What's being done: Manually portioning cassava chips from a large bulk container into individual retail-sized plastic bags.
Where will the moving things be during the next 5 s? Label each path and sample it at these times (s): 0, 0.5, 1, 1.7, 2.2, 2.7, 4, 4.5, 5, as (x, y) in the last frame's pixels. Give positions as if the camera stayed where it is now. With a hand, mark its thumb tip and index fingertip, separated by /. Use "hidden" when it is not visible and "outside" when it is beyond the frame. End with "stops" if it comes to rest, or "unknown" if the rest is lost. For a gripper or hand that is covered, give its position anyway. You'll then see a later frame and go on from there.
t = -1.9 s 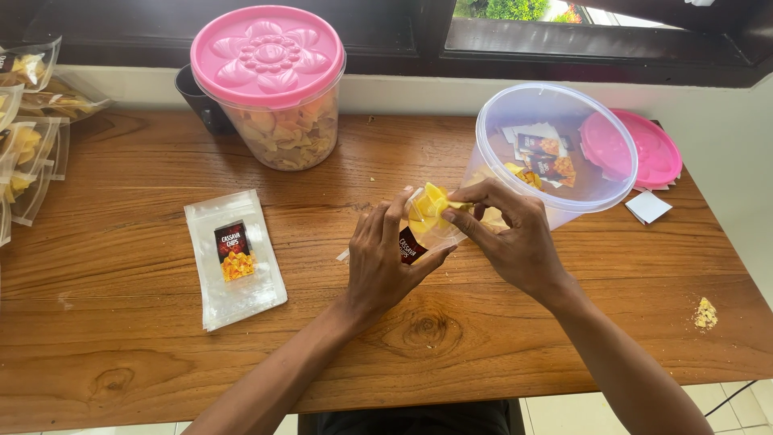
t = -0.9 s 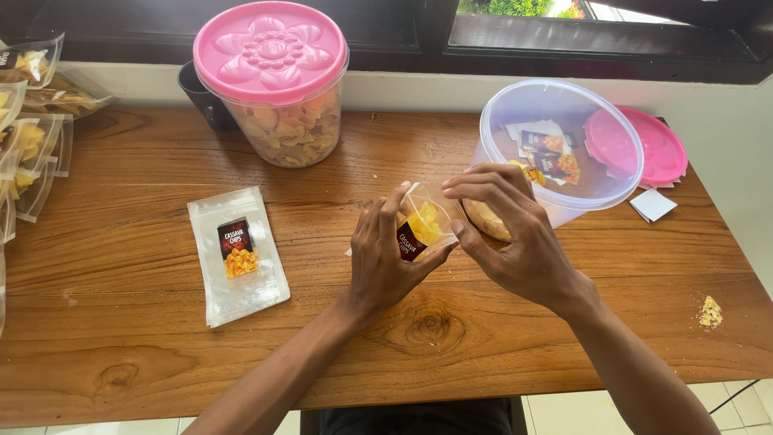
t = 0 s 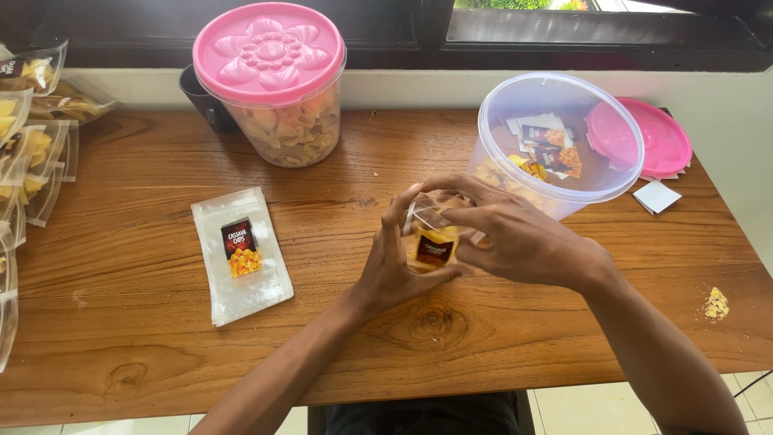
clear cassava chips pouch: (434, 239) (436, 243) (440, 249) (419, 243) (420, 252) (424, 254) (404, 252) (409, 253) (322, 260)
handful of yellow cassava chips: (432, 248) (432, 250) (436, 264) (419, 277) (418, 289) (423, 294) (389, 289) (387, 284) (286, 263)
left hand: (468, 267)/(418, 181) (459, 262)/(438, 197) (463, 260)/(464, 235) (424, 209)/(442, 204) (426, 202)/(433, 214) (410, 194)/(441, 206) (424, 278)/(408, 220) (384, 290)/(372, 227) (237, 290)/(238, 259)
right hand: (456, 249)/(433, 240) (477, 251)/(453, 245) (458, 265)/(426, 254) (439, 208)/(436, 204) (439, 206)/(435, 211) (446, 201)/(439, 212) (452, 219)/(444, 217) (455, 222)/(445, 217) (381, 246)/(366, 228)

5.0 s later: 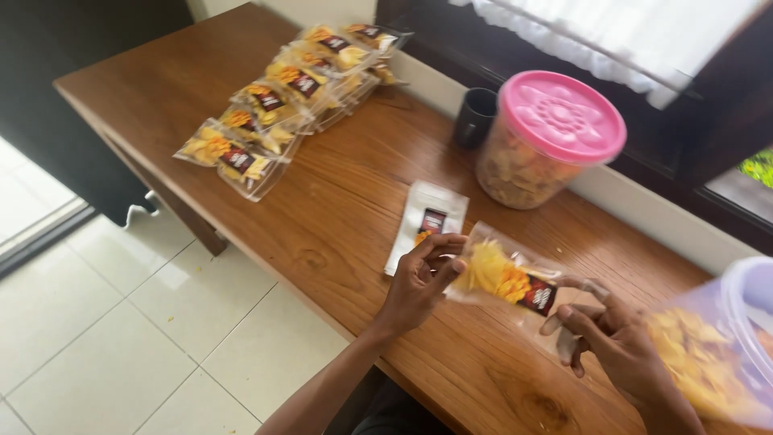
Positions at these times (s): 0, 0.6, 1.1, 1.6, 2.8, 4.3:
clear cassava chips pouch: (513, 285) (274, 120) (251, 139) stops
clear cassava chips pouch: (429, 227) (429, 227) (429, 227) (431, 233) (482, 230) (585, 284)
handful of yellow cassava chips: (486, 268) (234, 103) (232, 128) (232, 128) (232, 128) hidden
left hand: (464, 262)/(466, 241) (449, 301)/(454, 266) (457, 297)/(456, 263) (449, 283)/(451, 268) (484, 281)/(485, 264) (626, 314)/(621, 321)
right hand: (565, 310)/(557, 287) (284, 137)/(284, 136) (292, 141)/(310, 143) (449, 204)/(445, 188) (523, 204)/(533, 202) (620, 328)/(623, 311)

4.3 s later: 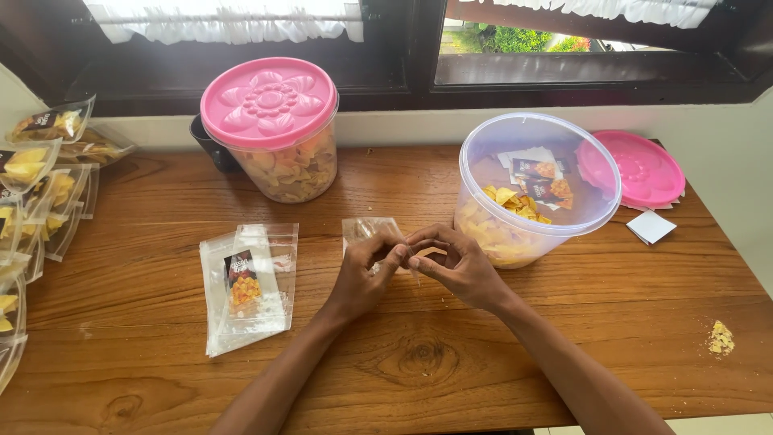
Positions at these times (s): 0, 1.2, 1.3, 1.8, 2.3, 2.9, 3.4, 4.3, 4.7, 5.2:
clear cassava chips pouch: (372, 239) (391, 222) (380, 222) (393, 238) (406, 240) (419, 256) (421, 249) (411, 263) (428, 275) (429, 277)
left hand: (407, 246)/(411, 252) (406, 249)/(400, 266) (404, 250)/(398, 270) (419, 277)/(415, 282) (405, 282)/(396, 264) (373, 240)/(389, 216) (361, 238)/(365, 212) (424, 267)/(412, 226) (440, 297)/(420, 248) (445, 306)/(432, 251)
right hand: (409, 262)/(405, 245) (432, 244)/(438, 262) (427, 246)/(424, 252) (414, 250)/(408, 234) (412, 267)/(413, 242) (415, 277)/(410, 252) (427, 266)/(422, 232) (422, 280)/(417, 270) (445, 260)/(423, 260) (444, 286)/(439, 261)

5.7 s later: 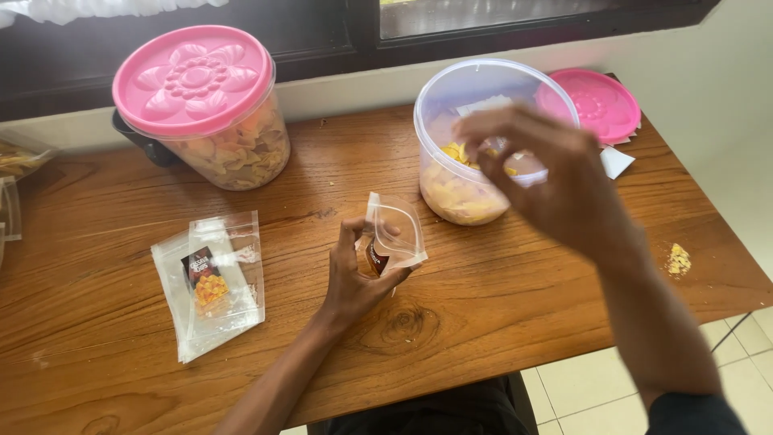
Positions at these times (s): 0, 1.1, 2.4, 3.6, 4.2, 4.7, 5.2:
clear cassava chips pouch: (390, 242) (395, 250) (386, 239) (387, 241) (380, 232) (372, 229) (378, 242)
handful of yellow cassava chips: hidden hidden (475, 116) (402, 204) (384, 198) (367, 229) hidden
left hand: (417, 265)/(380, 230) (417, 272)/(386, 237) (412, 258)/(366, 221) (413, 253)/(362, 215) (398, 245)/(349, 207) (398, 242)/(340, 207) (409, 256)/(349, 213)
right hand: (473, 150)/(459, 137) (487, 222)/(496, 188) (483, 129)/(478, 110) (405, 218)/(401, 179) (386, 207)/(383, 164) (387, 202)/(386, 201) (387, 242)/(378, 230)

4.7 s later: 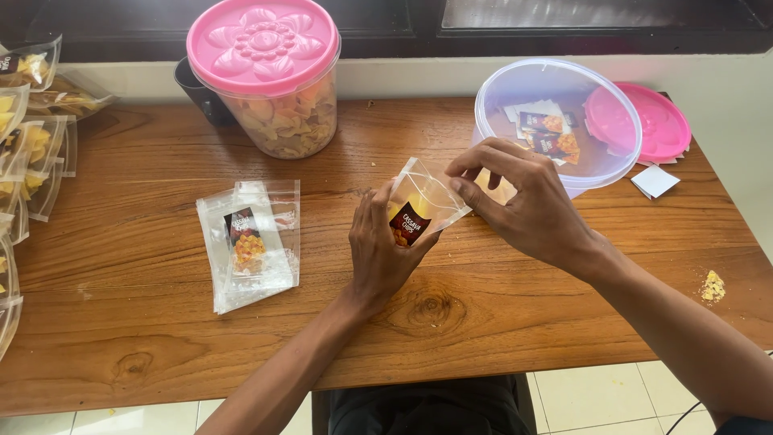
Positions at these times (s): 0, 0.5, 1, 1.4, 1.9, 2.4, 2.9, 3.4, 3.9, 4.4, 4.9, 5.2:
clear cassava chips pouch: (419, 210) (422, 224) (432, 232) (435, 234) (438, 233) (436, 227) (436, 227) (429, 222) stops
handful of yellow cassava chips: hidden hidden hidden hidden hidden (521, 146) (519, 155) (482, 173) (471, 180) (456, 205) (456, 207) (445, 204)
left hand: (441, 227)/(393, 185) (450, 243)/(401, 191) (452, 252)/(415, 208) (452, 253)/(417, 206) (455, 252)/(419, 204) (451, 245)/(413, 196) (450, 247)/(413, 195) (447, 237)/(406, 192) stops
right hand: (451, 182)/(450, 181) (452, 219)/(440, 208) (508, 175)/(507, 178) (501, 197)/(501, 174) (502, 180)/(505, 169) (530, 155)/(525, 148) (525, 167)/(513, 158) (489, 190)/(479, 161) (477, 194)/(474, 166) (465, 219)/(455, 190) (460, 215)/(455, 192) (450, 217)/(437, 171)

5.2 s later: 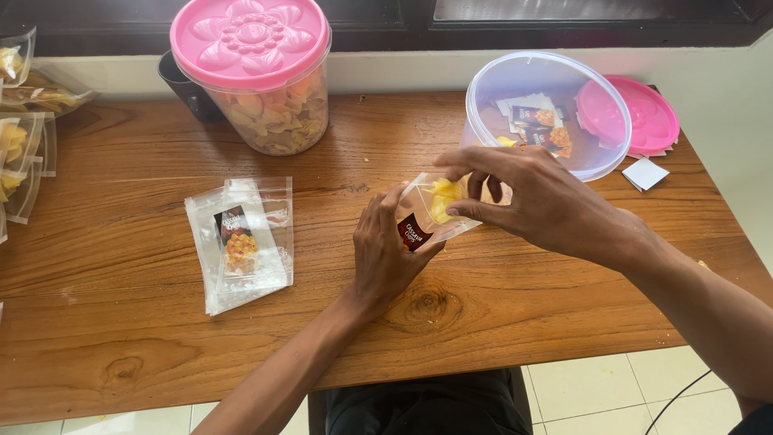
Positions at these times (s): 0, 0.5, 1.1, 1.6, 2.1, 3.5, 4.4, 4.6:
handful of yellow cassava chips: (444, 199) (432, 216) (421, 231) (421, 227) (422, 229) hidden hidden hidden
handful of yellow cassava chips: hidden hidden hidden hidden hidden (459, 189) (431, 220) hidden
left hand: (447, 235)/(403, 188) (454, 241)/(410, 197) (452, 244)/(400, 192) (449, 244)/(401, 194) (450, 246)/(404, 196) (454, 237)/(405, 190) (465, 254)/(411, 188) (461, 262)/(413, 176)
right hand: (450, 213)/(436, 166) (443, 250)/(413, 219) (510, 166)/(491, 155) (482, 179)/(470, 173) (492, 169)/(484, 168) (468, 188)/(454, 174) (452, 227)/(440, 215) (465, 213)/(455, 211)

